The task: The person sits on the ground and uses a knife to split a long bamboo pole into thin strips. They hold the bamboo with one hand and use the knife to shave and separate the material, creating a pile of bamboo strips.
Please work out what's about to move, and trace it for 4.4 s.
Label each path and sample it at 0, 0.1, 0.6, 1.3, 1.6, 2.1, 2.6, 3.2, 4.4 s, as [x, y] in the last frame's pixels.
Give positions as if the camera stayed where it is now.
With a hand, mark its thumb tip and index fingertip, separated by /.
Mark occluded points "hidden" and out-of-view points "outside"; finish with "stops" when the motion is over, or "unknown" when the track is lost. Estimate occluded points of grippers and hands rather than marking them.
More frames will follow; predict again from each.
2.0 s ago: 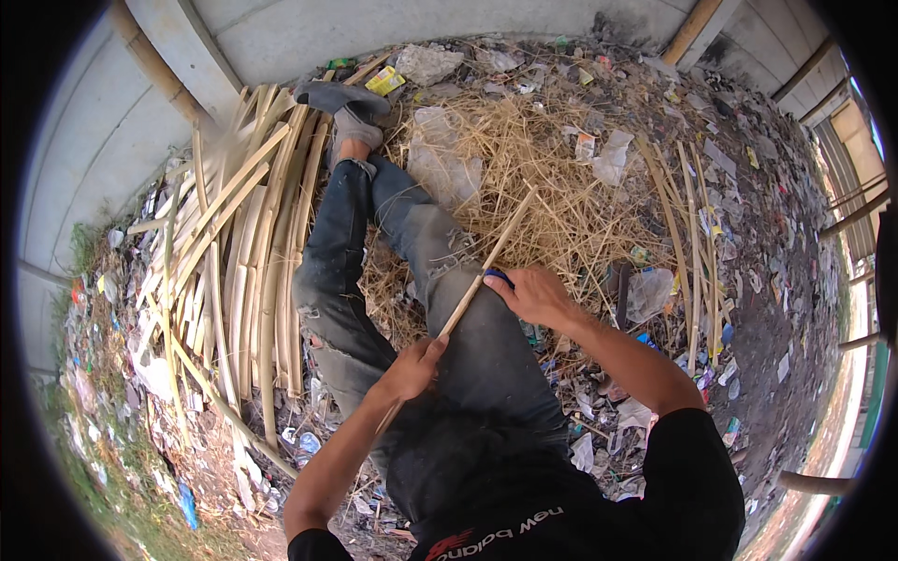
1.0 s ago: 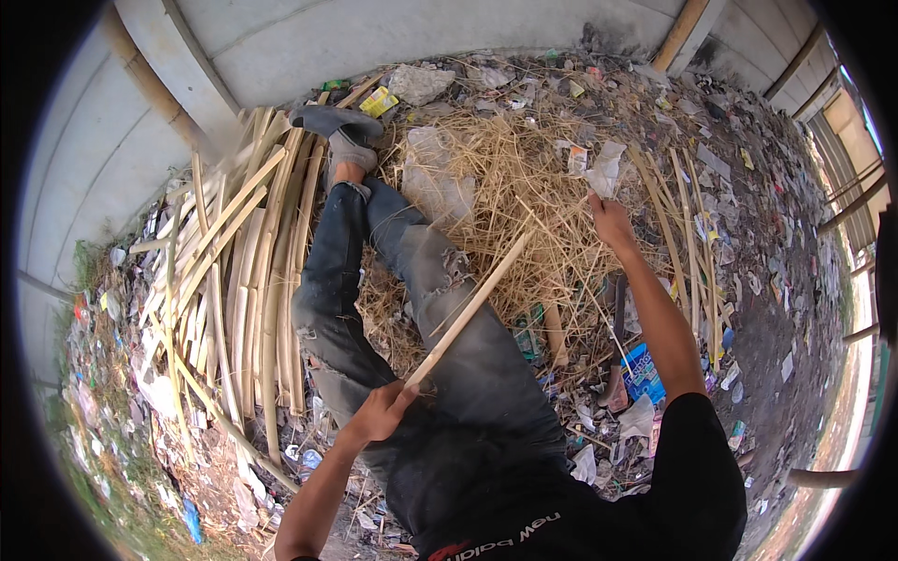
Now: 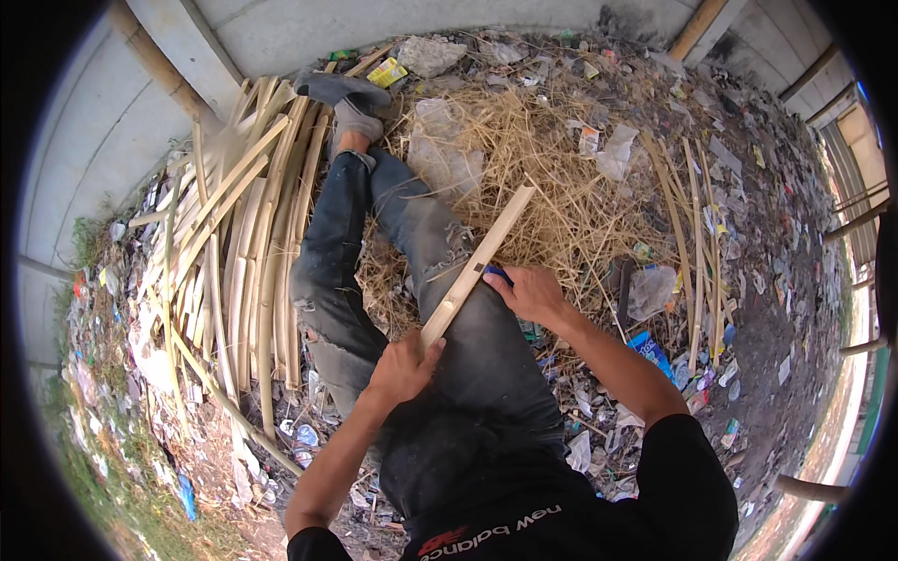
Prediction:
long pale bamboo strip: [439, 321] [435, 326] [435, 332] [434, 325] [435, 327] [434, 323] [447, 311] [451, 306] [459, 303]
blue utility knife: [497, 272] [517, 241] [585, 208] [513, 241] [527, 232] [520, 225] [502, 246] [511, 230] [553, 268]
left hand: [440, 347]/[418, 343] [438, 355]/[418, 351] [413, 362]/[405, 384] [413, 350]/[403, 377] [410, 350]/[404, 383] [411, 349]/[402, 378] [434, 324]/[423, 355] [442, 311]/[429, 344] [453, 308]/[452, 338]
right hand: [493, 273]/[517, 285] [511, 239]/[531, 257] [578, 208]/[579, 223] [517, 231]/[528, 258] [526, 229]/[535, 253] [516, 228]/[522, 253] [505, 244]/[505, 251] [501, 238]/[504, 257] [550, 229]/[554, 268]

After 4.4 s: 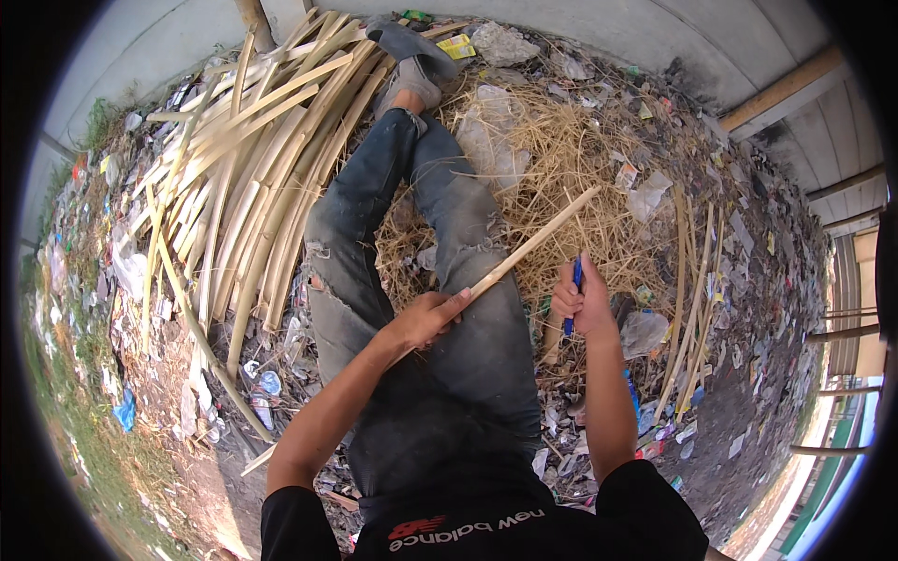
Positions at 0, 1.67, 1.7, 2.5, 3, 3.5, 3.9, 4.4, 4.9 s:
long pale bamboo strip: [474, 292] [460, 304] [460, 303] [458, 312] [456, 312] [456, 307] [454, 309] [471, 300] [466, 297]
blue utility knife: [575, 285] [502, 297] [503, 297] [621, 207] [602, 220] [573, 232] [566, 238] [495, 288] [529, 257]
left hand: [469, 294]/[456, 324] [455, 311]/[448, 329] [453, 312]/[446, 329] [446, 331]/[436, 343] [443, 323]/[442, 338] [440, 317]/[443, 335] [441, 315]/[442, 334] [456, 301]/[455, 326] [458, 298]/[457, 325]
right hand: [584, 248]/[576, 285] [504, 287]/[523, 293] [505, 287]/[523, 291] [621, 206]/[614, 219] [599, 223]/[598, 238] [567, 232]/[562, 248] [556, 242]/[551, 259] [511, 271]/[512, 286] [518, 263]/[517, 280]

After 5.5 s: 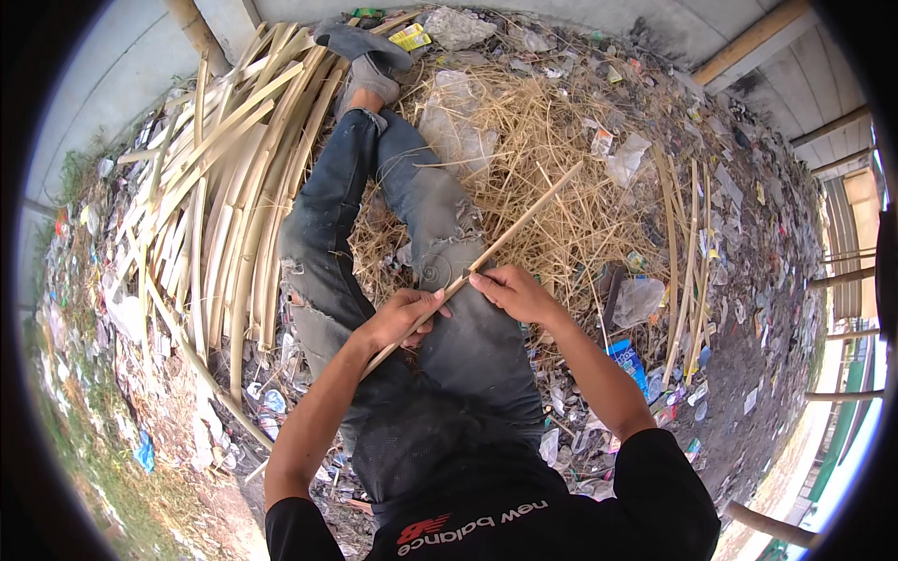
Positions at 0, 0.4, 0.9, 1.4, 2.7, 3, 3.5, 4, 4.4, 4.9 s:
long pale bamboo strip: [453, 288] [452, 283] [461, 289] [462, 285] [453, 303] [445, 295] [451, 295] [455, 287] [457, 285] [469, 273]
blue utility knife: [480, 276] [484, 277] [533, 228] [531, 233] [544, 223] [548, 228] [536, 232] [529, 233] [493, 257] [523, 228]
left hand: [441, 289]/[445, 319] [446, 293]/[442, 308] [417, 341]/[425, 311] [422, 334]/[432, 306] [370, 381]/[368, 346] [358, 381]/[344, 378] [356, 376]/[343, 373] [381, 361]/[368, 356] [387, 358]/[374, 354] [415, 341]/[399, 340]
right hand: [472, 280]/[490, 300] [467, 275]/[490, 299] [534, 227]/[535, 255] [533, 231]/[530, 255] [549, 223]/[545, 243] [552, 226]/[547, 244] [536, 229]/[533, 252] [529, 232]/[524, 251] [502, 249]/[501, 265] [517, 231]/[512, 248]

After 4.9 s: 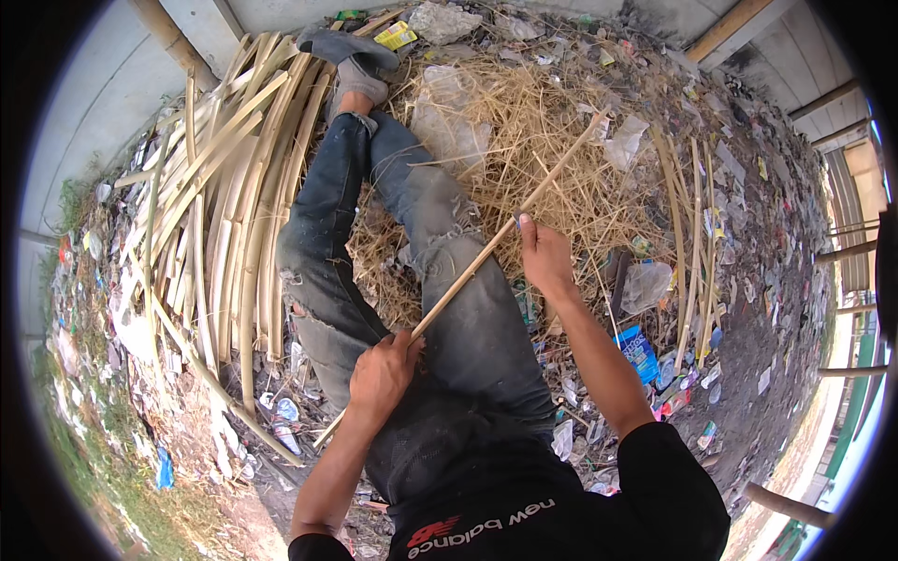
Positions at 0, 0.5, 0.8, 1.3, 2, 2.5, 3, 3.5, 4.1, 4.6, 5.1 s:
long pale bamboo strip: [470, 271] [483, 255] [479, 237] [469, 175] [340, 106] [447, 167] [426, 252] [439, 304] [428, 317] stops
blue utility knife: [522, 220] [472, 278] [498, 262] [541, 201] [532, 193] [579, 64] [508, 200] [520, 240] [555, 219] [494, 283] [524, 230]
left hand: [420, 342]/[404, 343] [445, 320]/[428, 326] [442, 308]/[431, 305] [433, 277]/[407, 249] [358, 238]/[346, 206] [326, 376]/[320, 354] [376, 362]/[345, 312] [435, 332]/[425, 300] [422, 349]/[410, 316] [438, 340]/[422, 303] [430, 343]/[418, 306]
right hand: [516, 224]/[513, 241] [475, 272]/[484, 289] [484, 266]/[503, 294] [509, 206]/[526, 185] [486, 195]/[487, 154] [556, 27]/[540, 35] [481, 170]/[473, 158] [501, 215]/[486, 242] [544, 193]/[534, 217] [487, 285]/[503, 288] [517, 232]/[530, 248]

